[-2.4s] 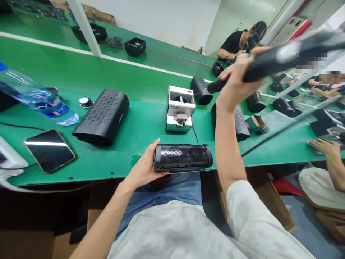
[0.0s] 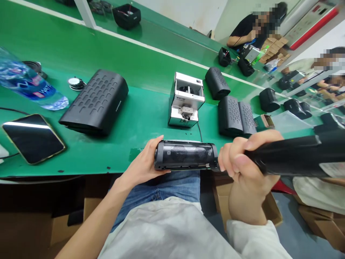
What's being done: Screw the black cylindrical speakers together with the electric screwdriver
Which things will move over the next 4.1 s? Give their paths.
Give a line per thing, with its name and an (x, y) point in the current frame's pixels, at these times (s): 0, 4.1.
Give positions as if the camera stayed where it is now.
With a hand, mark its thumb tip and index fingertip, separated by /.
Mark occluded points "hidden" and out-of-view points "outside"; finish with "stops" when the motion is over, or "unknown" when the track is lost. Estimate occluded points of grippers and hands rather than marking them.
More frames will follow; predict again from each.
black electric screwdriver: (280, 157) (225, 159)
black cylindrical speaker: (186, 156) (169, 60)
left hand: (167, 169)/(163, 136) (189, 83)/(174, 60)
right hand: (237, 156)/(259, 153) (230, 144)/(222, 143)

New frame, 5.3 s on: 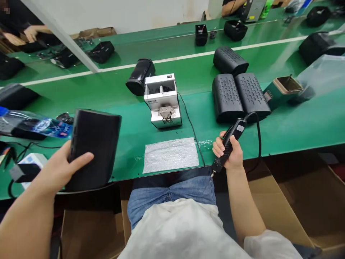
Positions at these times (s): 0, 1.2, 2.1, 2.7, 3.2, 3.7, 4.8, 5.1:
black electric screwdriver: (229, 145) (213, 2) (118, 15) (39, 42) outside (33, 99) (127, 19) (131, 25)
black cylindrical speaker: (94, 150) (168, 159) (172, 155) (172, 155) (170, 155) (167, 155) (172, 156) (172, 156)
left hand: (102, 145)/(93, 139) (154, 173)/(142, 140) (162, 170)/(144, 137) (163, 172)/(148, 138) (162, 173)/(147, 139) (160, 170)/(150, 142) (162, 171)/(148, 140) (162, 171)/(148, 140)
right hand: (231, 135)/(222, 137) outside (84, 14)/(115, 24) (46, 40)/(19, 28) outside (47, 116)/(56, 104) (99, 33)/(130, 28) (100, 26)/(129, 29)

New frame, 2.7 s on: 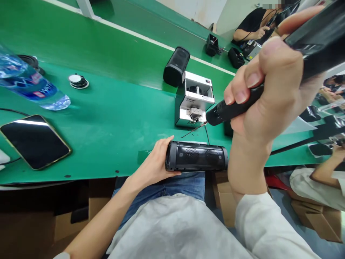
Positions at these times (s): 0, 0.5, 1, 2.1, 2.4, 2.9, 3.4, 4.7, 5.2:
black electric screwdriver: (305, 61) (268, 41) (211, 85) (282, 49) (275, 52) (282, 101) (332, 69) (295, 85) (254, 110)
right hand: (268, 42)/(286, 30) (216, 27)/(232, 15) (171, 98)/(193, 90) (255, 42)/(257, 46) (255, 35)/(254, 45) (240, 95)/(246, 56) outside (258, 81)/(277, 72) (205, 114)/(233, 84)

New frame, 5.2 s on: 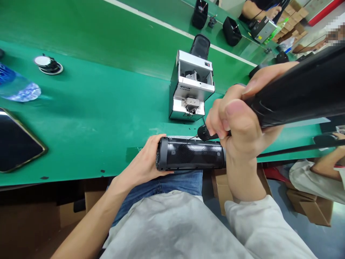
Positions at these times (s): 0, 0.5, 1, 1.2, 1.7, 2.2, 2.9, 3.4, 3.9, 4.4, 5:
black electric screwdriver: (280, 99) (255, 105) hidden hidden (318, 2) hidden (313, 110) outside outside hidden outside
right hand: (193, 108)/(242, 56) (212, 100)/(248, 99) unknown

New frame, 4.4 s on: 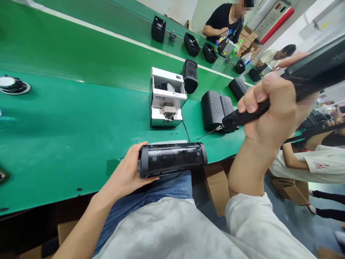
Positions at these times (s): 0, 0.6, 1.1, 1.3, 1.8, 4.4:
black electric screwdriver: (294, 85) (264, 105) (259, 111) (260, 107) (265, 37) hidden
right hand: (262, 71)/(283, 66) (232, 105)/(247, 102) (228, 112)/(240, 112) (227, 110)/(238, 108) outside/(238, 35) unknown

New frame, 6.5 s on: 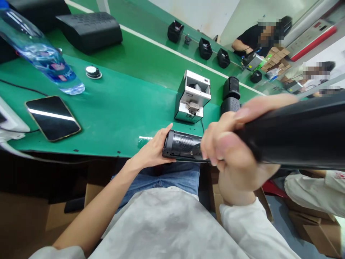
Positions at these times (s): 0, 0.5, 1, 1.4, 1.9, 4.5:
black electric screwdriver: hidden hidden (276, 121) (270, 49) (261, 49) (266, 156)
black cylindrical speaker: (189, 147) (184, 146) (179, 146) (191, 148) stops

